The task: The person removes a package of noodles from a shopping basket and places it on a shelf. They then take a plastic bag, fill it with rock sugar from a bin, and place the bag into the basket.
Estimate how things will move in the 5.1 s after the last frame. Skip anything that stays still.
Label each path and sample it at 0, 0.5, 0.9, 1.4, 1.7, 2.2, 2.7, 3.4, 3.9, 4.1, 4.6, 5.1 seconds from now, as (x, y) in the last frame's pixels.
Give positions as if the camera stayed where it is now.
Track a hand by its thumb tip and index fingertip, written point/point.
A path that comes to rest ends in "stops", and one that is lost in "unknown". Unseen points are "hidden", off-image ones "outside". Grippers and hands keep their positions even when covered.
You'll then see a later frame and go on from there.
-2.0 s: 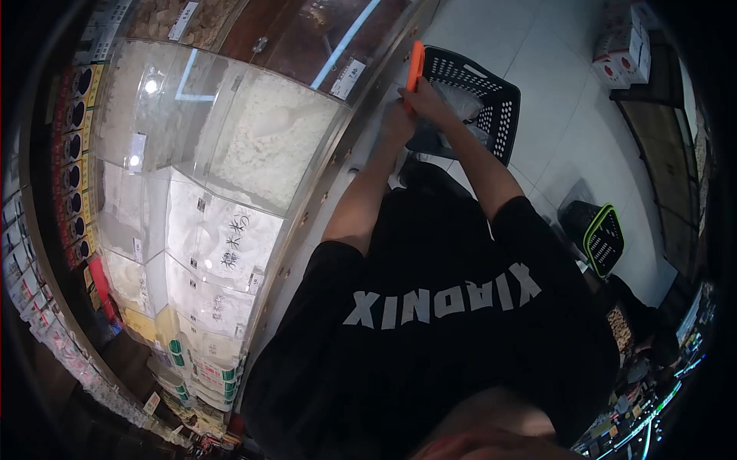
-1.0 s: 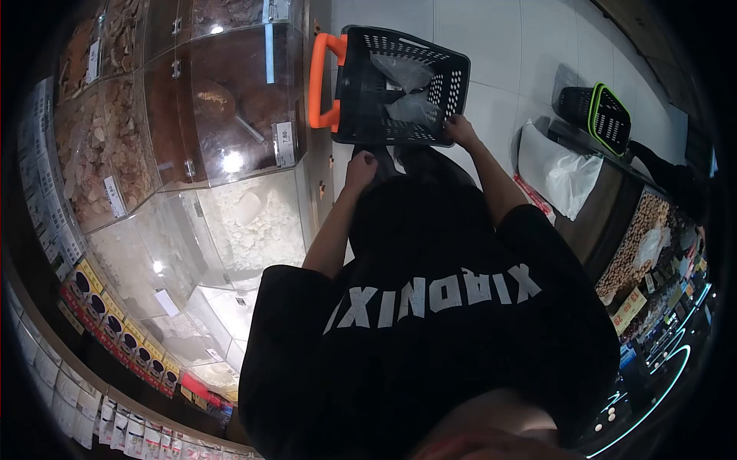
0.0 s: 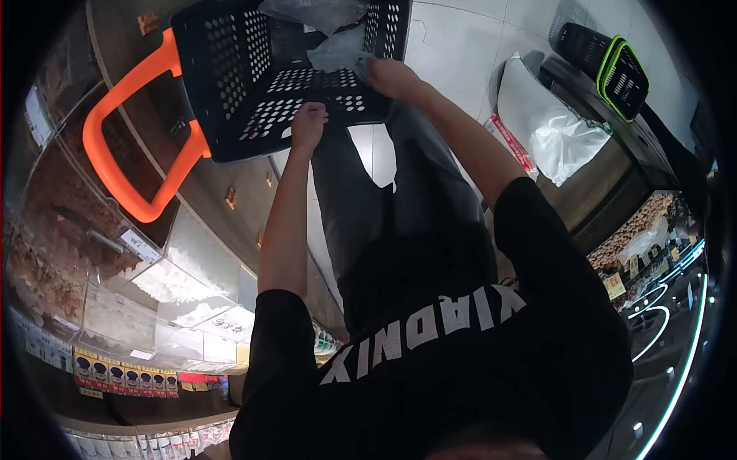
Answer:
plastic bag with green print for white rock sugar: (342, 53) (337, 51) (337, 59) (336, 77) (315, 143) (252, 322) (186, 347) (168, 301) (182, 237) (177, 234) (166, 236) (168, 235)
left hand: (323, 106)/(324, 105) (326, 51)/(310, 62) (323, 84)/(319, 91) (299, 132)/(299, 135) (269, 249)/(275, 257) (257, 367)/(223, 357) (243, 385)/(217, 366) (175, 404)/(167, 395) (173, 295)/(177, 284) (183, 296)/(187, 283) (195, 304)/(196, 297) (199, 300)/(190, 294)
right hand: (371, 76)/(375, 71) (359, 52)/(360, 40) (357, 53)/(358, 53) (368, 71)/(369, 70) (308, 260)/(328, 240) (247, 459)/(263, 455) (250, 439)/(257, 435) (150, 338)/(161, 329) (155, 341)/(167, 329) (157, 340)/(167, 327) (165, 337)/(168, 321) (155, 325)/(169, 320)

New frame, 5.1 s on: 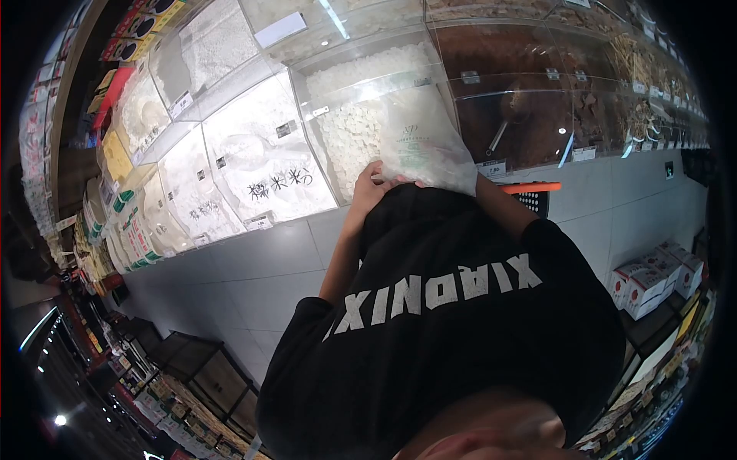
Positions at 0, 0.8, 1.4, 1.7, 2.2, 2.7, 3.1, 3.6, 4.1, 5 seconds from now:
plastic bag with green print for white rock sugar: (424, 144) (418, 146) (390, 132) (390, 132) (384, 138) (386, 127) (368, 105) (334, 112) (275, 187) (257, 179)
left hand: (391, 181)/(385, 164) (369, 169)/(369, 170) (342, 146)/(343, 148) (352, 151)/(344, 150) (345, 165)/(344, 172) (329, 145)/(332, 147) (276, 122)/(281, 119) (221, 139)/(223, 135) (364, 254)/(361, 247) (308, 147)/(293, 127)
right hand: (428, 146)/(404, 151) (426, 133)/(398, 138) (436, 131)/(426, 127) (420, 121)/(420, 105) (399, 104)/(403, 99) (430, 92)/(432, 97) (444, 58)/(440, 59) (442, 17)/(440, 16) (379, 57)/(360, 55) (316, 155)/(320, 135)

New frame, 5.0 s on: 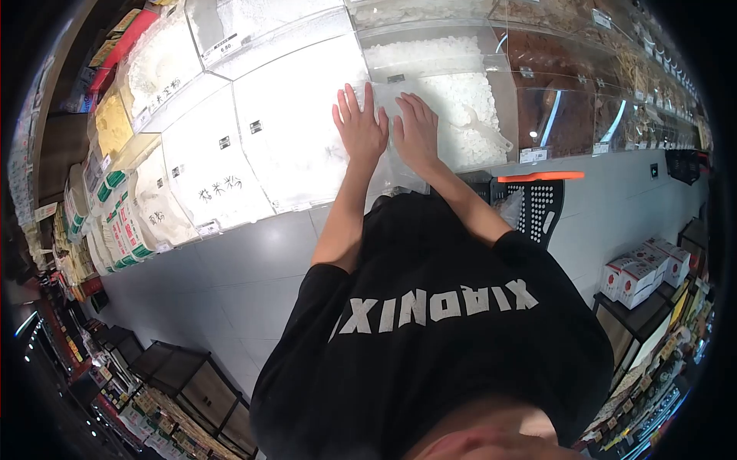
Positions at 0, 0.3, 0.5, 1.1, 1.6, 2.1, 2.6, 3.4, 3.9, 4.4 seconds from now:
clear hinged bin lid with price label: (420, 14) (420, 14) (420, 14) (420, 14) (420, 14) (420, 14) (420, 14) (443, 48) (441, 45) (452, 86)
left hand: (382, 112)/(369, 87) (376, 109)/(365, 86) (376, 109)/(365, 86) (376, 110)/(366, 87) (377, 109)/(367, 86) (378, 110)/(365, 86) (392, 68)/(358, 57) (404, 51)/(385, 55) (402, 51)/(384, 53) (408, 90)/(380, 77)
right hand: (397, 119)/(403, 99) (379, 99)/(377, 90) (381, 92)/(376, 85) (402, 189)/(402, 180) (406, 188)/(406, 176) (528, 38)/(517, 40) (534, 36)/(511, 39) (477, 142)/(483, 138) (480, 127)/(484, 116) (515, 111)/(500, 119)

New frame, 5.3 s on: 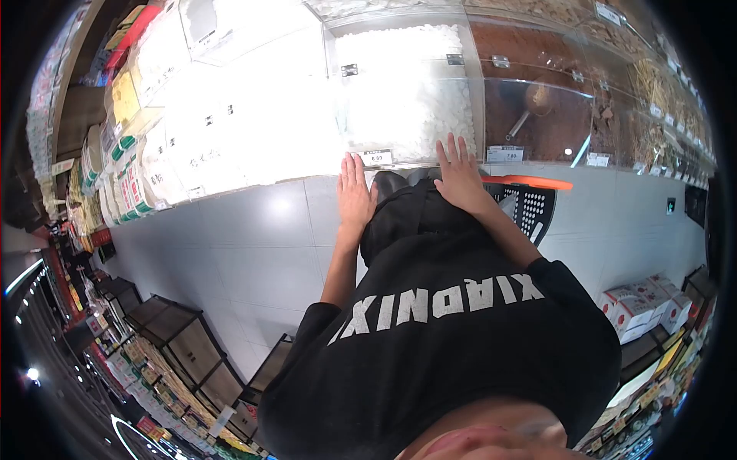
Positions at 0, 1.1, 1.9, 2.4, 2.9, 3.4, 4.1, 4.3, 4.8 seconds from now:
black shopping basket with orange handle: (518, 212) (518, 212) (518, 212) (518, 212) (555, 311) (537, 338) (541, 371) (549, 369) (595, 341)
clear hinged bin lid with price label: (405, 115) (406, 99) stops
left hand: (372, 182)/(354, 155) (357, 224)/(357, 218) (417, 223)/(414, 219) (500, 194)/(505, 174) (507, 204)/(509, 192) (487, 247)/(499, 243) (473, 293)/(484, 287) (479, 293)/(483, 286) (511, 289)/(511, 286)
right hand: (437, 181)/(440, 142) (436, 264)/(436, 269) (426, 299)/(423, 303) (457, 283)/(451, 283) (473, 255)/(469, 257) (478, 242)/(478, 239) (474, 293)/(478, 290) (481, 298)/(481, 299) (512, 296)/(512, 297)

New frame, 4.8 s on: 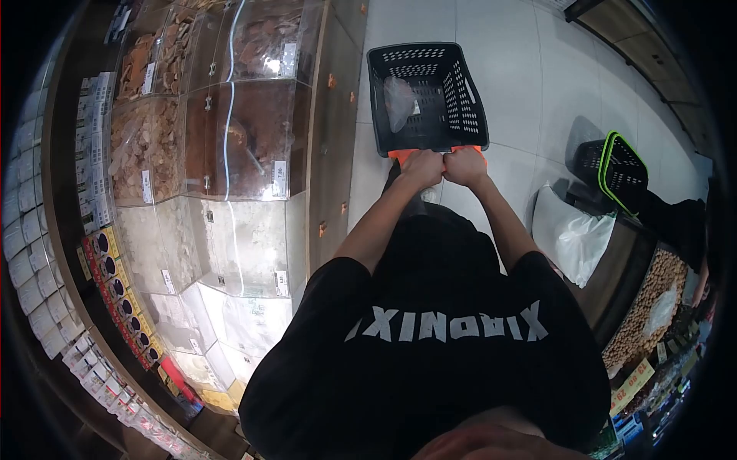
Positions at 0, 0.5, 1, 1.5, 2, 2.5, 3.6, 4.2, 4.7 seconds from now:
black shopping basket with orange handle: (427, 101) (417, 68) (411, 42) outside outside outside outside outside outside
left hand: (433, 173)/(433, 170) (426, 115)/(426, 115) (414, 67)/(414, 67) (397, 7)/(395, 8) outside outside outside outside outside
right hand: (447, 170)/(452, 168) (441, 116)/(447, 113) (429, 68)/(435, 67) (410, 6)/(415, 9) outside outside outside outside outside

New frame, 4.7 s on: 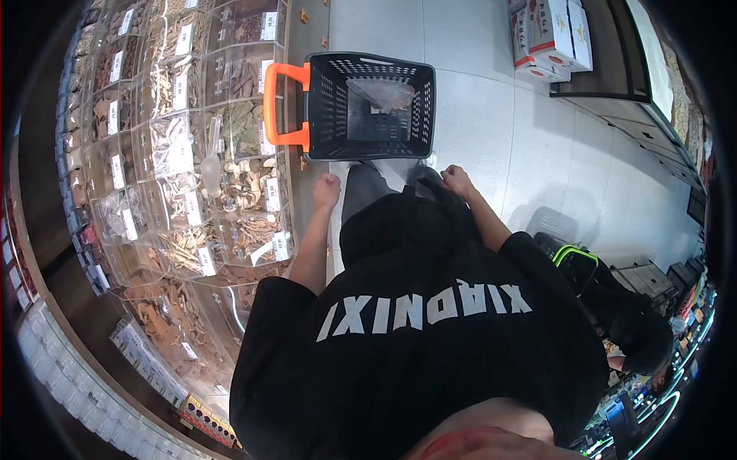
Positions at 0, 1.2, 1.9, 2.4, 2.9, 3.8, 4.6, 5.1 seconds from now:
clear plastic bag with brown contents: (381, 94) (381, 94) (381, 94) (383, 99) (379, 97) (378, 112) (317, 226) (268, 308)
left hand: (337, 181)/(335, 180) (366, 179)/(366, 180) (378, 144)/(379, 144) (356, 87)/(348, 90) (362, 91)/(367, 96) (343, 109)/(358, 115) (343, 291)/(349, 288) (277, 343)/(272, 322)
right hand: (442, 172)/(444, 177) (458, 148)/(462, 152) (416, 120)/(419, 125) (394, 100)/(396, 102) (393, 99)/(393, 102) (422, 136)/(415, 123) (312, 224)/(313, 207) (245, 323)/(250, 314)

